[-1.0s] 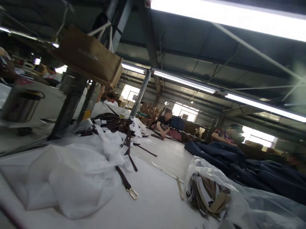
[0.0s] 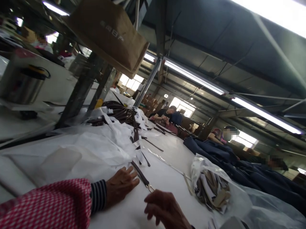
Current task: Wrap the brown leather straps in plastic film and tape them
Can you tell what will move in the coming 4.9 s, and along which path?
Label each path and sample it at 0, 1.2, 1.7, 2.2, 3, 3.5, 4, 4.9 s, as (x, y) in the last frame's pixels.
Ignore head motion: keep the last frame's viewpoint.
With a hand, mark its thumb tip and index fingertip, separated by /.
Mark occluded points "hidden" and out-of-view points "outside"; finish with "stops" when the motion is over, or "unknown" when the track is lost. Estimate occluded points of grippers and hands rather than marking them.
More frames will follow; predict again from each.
right hand: (146, 209)/(145, 206) (138, 137)/(140, 136) (141, 134)/(141, 136) (136, 137)/(135, 139) (135, 138)/(136, 136) (150, 131)/(150, 132) (140, 129)/(139, 130) (154, 174)/(154, 171)

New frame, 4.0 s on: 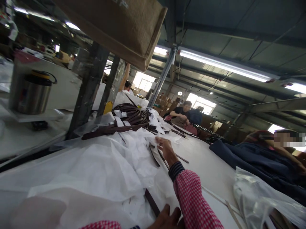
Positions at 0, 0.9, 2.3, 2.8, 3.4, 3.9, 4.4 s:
long translucent plastic sleeve: hidden (183, 221) (163, 227) outside outside outside outside
left hand: outside/(183, 227) outside unknown
right hand: (158, 135)/(157, 136) outside/(194, 224) unknown

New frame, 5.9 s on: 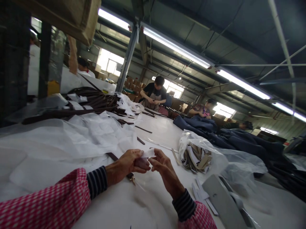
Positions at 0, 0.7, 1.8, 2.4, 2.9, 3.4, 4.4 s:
long translucent plastic sleeve: (146, 162) (153, 170) (159, 187) (156, 194) (157, 190) outside outside
brown leather strap with buckle and gold clasp: hidden hidden (175, 135) (174, 143) (184, 153) outside outside
left hand: (147, 152)/(147, 158) (158, 174)/(155, 178) (158, 190)/(153, 198) (155, 197)/(149, 204) (157, 190)/(149, 198) outside outside
right hand: (150, 162)/(149, 151) (154, 164)/(156, 171) (173, 169)/(174, 168) (172, 147)/(174, 146) (182, 151)/(184, 152) outside outside

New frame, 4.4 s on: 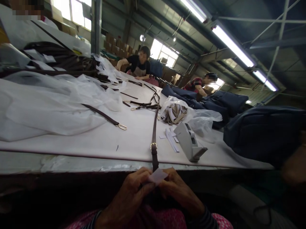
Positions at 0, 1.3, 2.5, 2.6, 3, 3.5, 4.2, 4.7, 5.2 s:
long translucent plastic sleeve: (157, 177) (136, 188) (140, 187) (140, 187) (139, 187) (141, 186) (138, 194) (136, 191) (127, 202)
brown leather strap with buckle and gold clasp: (154, 149) (173, 133) (176, 135) (176, 135) (175, 137) (172, 140) (173, 143) (163, 145) (157, 147)
left hand: (156, 183)/(157, 192) (140, 186)/(136, 196) (143, 186)/(141, 194) (143, 186)/(141, 194) (142, 184)/(143, 192) (145, 185)/(144, 193) (149, 194)/(146, 205) (152, 182)/(153, 191) (140, 196)/(138, 207)
right hand: (155, 180)/(155, 192) (176, 140)/(172, 146) (178, 142)/(174, 148) (178, 142)/(174, 148) (177, 143)/(173, 149) (174, 146)/(171, 152) (173, 147)/(168, 154) (157, 163)/(151, 165) (157, 149)/(153, 149)

